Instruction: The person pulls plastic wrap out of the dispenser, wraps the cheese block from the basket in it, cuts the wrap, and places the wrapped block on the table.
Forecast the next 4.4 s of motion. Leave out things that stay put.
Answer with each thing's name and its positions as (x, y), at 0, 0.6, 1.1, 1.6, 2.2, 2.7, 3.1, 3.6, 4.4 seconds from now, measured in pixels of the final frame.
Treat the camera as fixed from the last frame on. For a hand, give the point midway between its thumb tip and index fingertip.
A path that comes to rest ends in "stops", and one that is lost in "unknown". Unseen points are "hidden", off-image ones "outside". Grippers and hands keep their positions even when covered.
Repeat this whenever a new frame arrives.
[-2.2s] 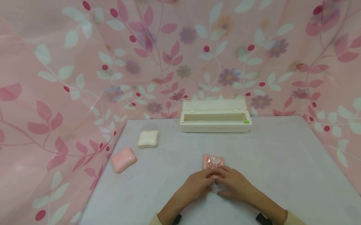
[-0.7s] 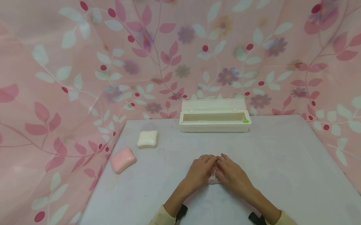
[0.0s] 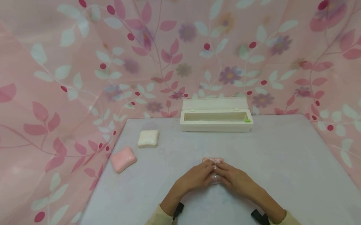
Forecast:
plastic-wrapped pink block: (214, 170) (214, 171) (216, 170) (219, 179) (219, 178) (253, 162) (285, 153) (289, 155) (295, 153)
left hand: (217, 175) (211, 173) (213, 161) (213, 181) (215, 182) (207, 176) (203, 175) (197, 169) (189, 119)
right hand: (216, 176) (218, 173) (218, 171) (226, 178) (220, 186) (257, 165) (291, 157) (289, 152) (241, 121)

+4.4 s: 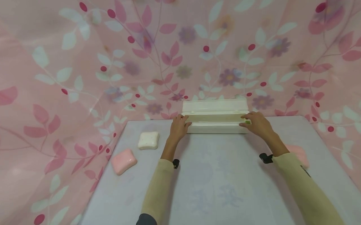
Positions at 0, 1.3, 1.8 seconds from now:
clear plastic wrap sheet: hidden (216, 119) (216, 111)
left hand: (189, 120) (186, 114) (183, 103)
right hand: (241, 122) (243, 109) (249, 95)

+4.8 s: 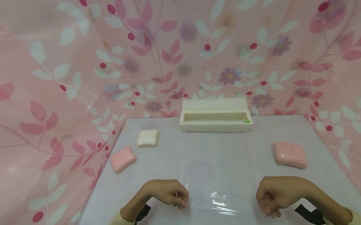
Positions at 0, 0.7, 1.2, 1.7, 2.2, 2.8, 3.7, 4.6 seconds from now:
white block: (148, 138) (148, 138) (148, 138) (148, 138) (148, 138) (149, 138) (154, 146) (191, 159)
left hand: (183, 209) (186, 210) (185, 207) (161, 153) (146, 143) (144, 141) (149, 148) (186, 163)
right hand: (268, 217) (257, 218) (255, 219) (254, 219) stops

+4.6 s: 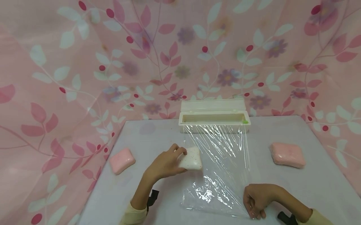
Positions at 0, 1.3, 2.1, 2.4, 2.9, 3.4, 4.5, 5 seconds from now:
white block: (190, 159) (220, 173) (218, 172) stops
clear plastic wrap sheet: (216, 169) (218, 164) (218, 167) (218, 167) (218, 164) (219, 156) stops
left hand: (185, 164) (216, 176) (197, 211) (190, 212) (190, 202) (191, 174) (195, 162) (205, 181)
right hand: (252, 219) (251, 218) (250, 218) (251, 218) (254, 214) (252, 176) (247, 155) (226, 177)

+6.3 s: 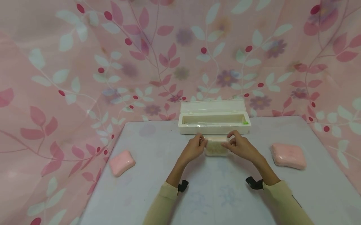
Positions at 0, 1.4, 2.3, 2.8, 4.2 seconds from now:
white block: (216, 146) (216, 140) stops
left hand: (205, 141) (206, 134) (205, 135) (205, 135) (246, 122)
right hand: (225, 142) (226, 136) (241, 123) (242, 123) (246, 120)

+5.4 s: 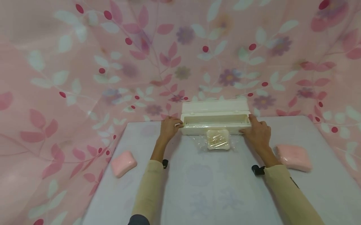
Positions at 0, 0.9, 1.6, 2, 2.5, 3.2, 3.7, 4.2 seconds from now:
white block: (218, 139) (218, 139) (218, 139) (218, 139) (218, 139) (218, 139) (220, 150) (220, 150)
clear plastic wrap sheet: (217, 139) (217, 139) (217, 139) (217, 139) (217, 139) (217, 139) (219, 154) (219, 152)
right hand: (244, 124) (243, 126) (242, 127) (241, 130) (244, 135) (240, 149) (234, 150) (234, 151)

